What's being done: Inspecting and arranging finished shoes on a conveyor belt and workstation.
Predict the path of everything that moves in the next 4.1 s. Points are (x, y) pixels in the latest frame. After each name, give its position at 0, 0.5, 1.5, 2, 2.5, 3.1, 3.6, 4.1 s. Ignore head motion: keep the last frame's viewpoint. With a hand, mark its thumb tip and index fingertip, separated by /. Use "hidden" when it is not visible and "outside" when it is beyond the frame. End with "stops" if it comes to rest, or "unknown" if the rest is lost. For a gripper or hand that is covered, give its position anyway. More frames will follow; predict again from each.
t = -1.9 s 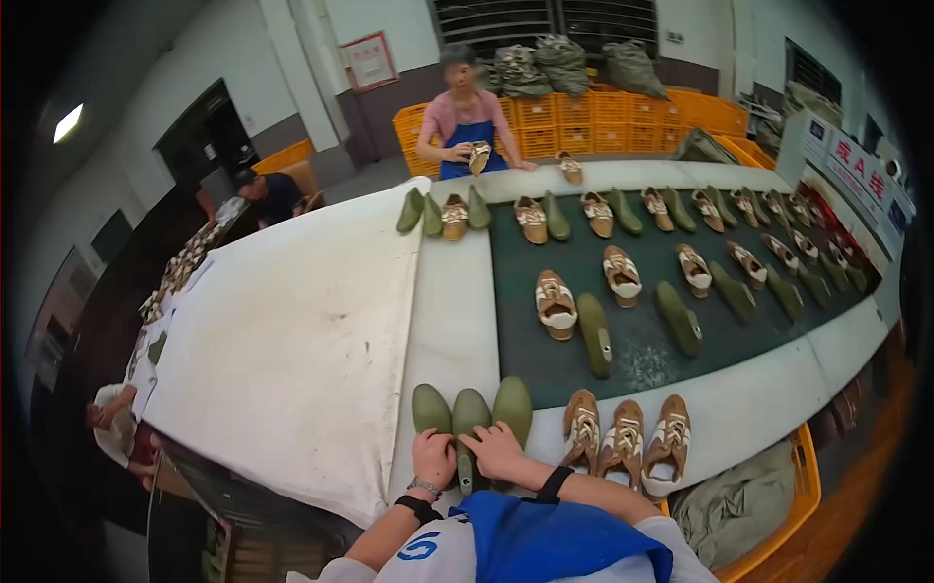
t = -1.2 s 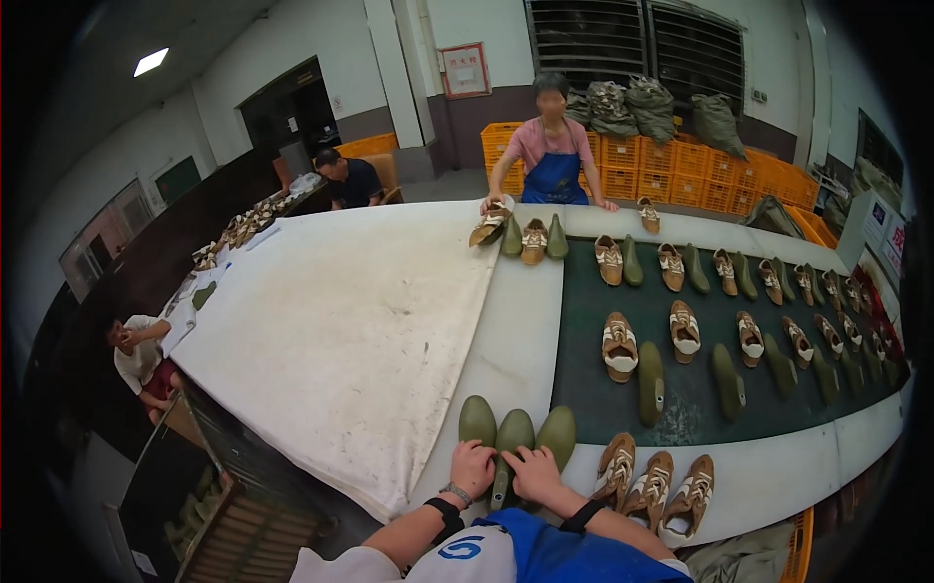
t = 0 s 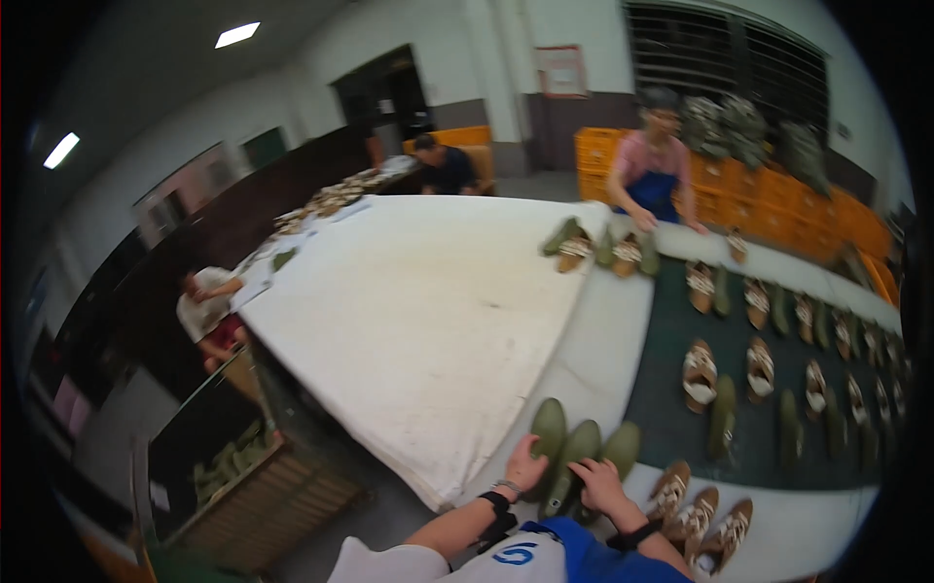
left hand: (544, 456)/(536, 437) (525, 452)/(524, 433) (536, 452)/(532, 435) (544, 448)/(538, 433) (548, 448)/(541, 431) (563, 471)/(578, 458) (572, 471)/(576, 456) (565, 484)/(570, 460)
right hand: (586, 489)/(570, 467) (572, 479)/(567, 465) (577, 483)/(576, 469) (586, 479)/(584, 470) (594, 476)/(601, 459) (598, 478)/(603, 465) (601, 477)/(608, 463) (586, 494)/(612, 466)

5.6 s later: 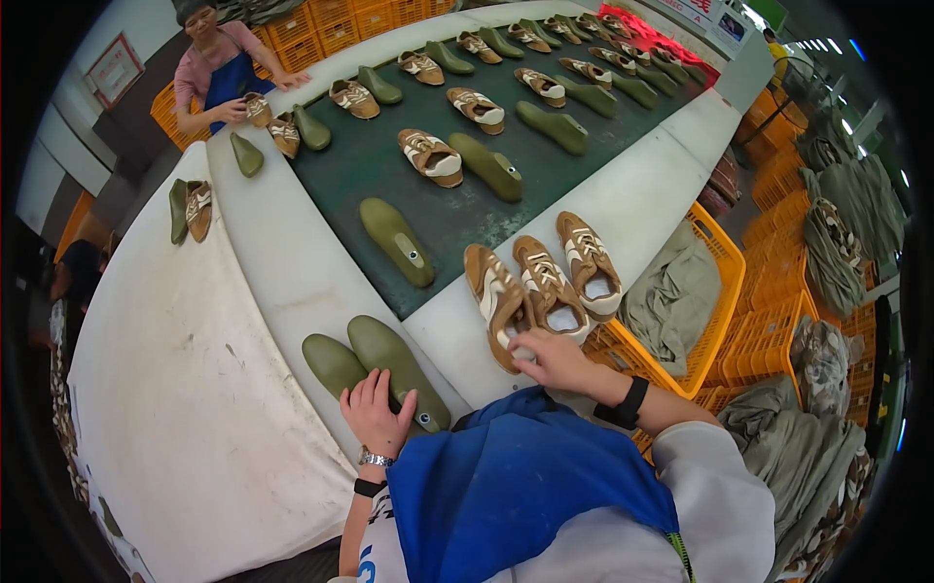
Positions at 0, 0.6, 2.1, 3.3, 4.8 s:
brown and white sneaker: (498, 303) (445, 359) (347, 195) (338, 196) (338, 196)
brown and white sneaker: (549, 289) (549, 289) (549, 289) (549, 289) (461, 327)
left hand: (411, 393)/(385, 375) (337, 343)/(344, 341) (374, 393)/(366, 386) (371, 399)/(364, 390) (397, 392)/(377, 371)
right hand: (517, 367)/(514, 347) (512, 312)/(484, 329) (369, 242)/(367, 232) (336, 254)/(324, 238) (480, 384)/(469, 371)

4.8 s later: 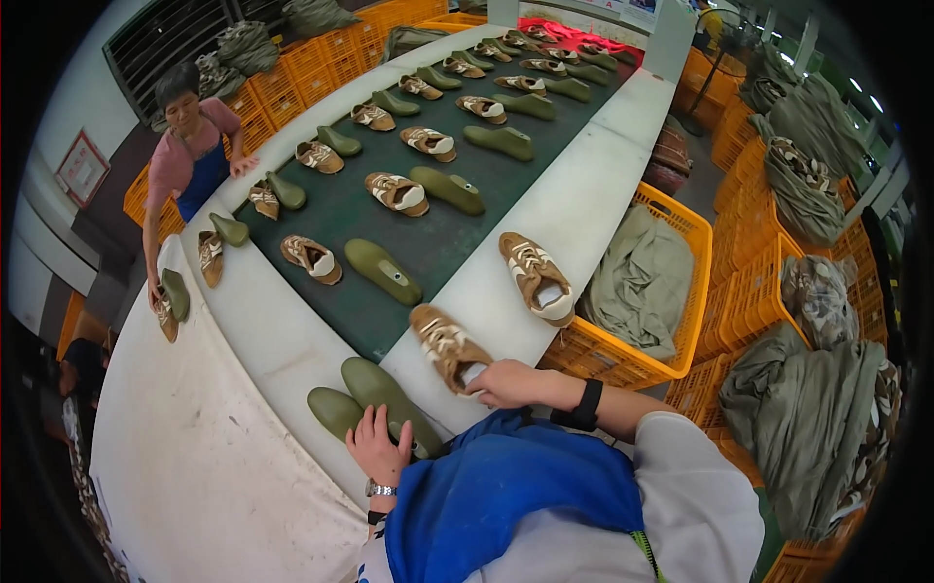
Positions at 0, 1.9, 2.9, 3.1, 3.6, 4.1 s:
brown and white sneaker: (451, 348) (425, 373) stops
left hand: (405, 425)/(382, 408) (385, 437)/(367, 421) (379, 436)/(357, 418) (379, 436)/(355, 417) (312, 497)/(289, 496) (316, 521)/(303, 528)
right hand: (483, 400)/(470, 390) (363, 463)/(349, 452) (377, 475)/(349, 468) (380, 477)/(350, 468) (407, 474)/(368, 476) (410, 471)/(361, 472)

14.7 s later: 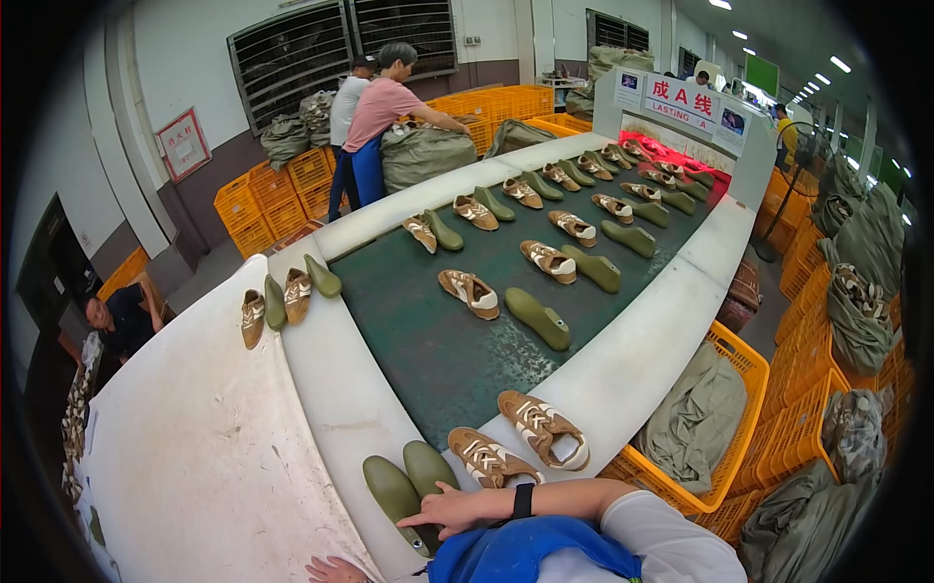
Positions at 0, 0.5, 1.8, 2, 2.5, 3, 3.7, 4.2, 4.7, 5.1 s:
green shoe last: (430, 472) (430, 472) (430, 472) (430, 472) (430, 472) (430, 472) (437, 480) (436, 365) stops

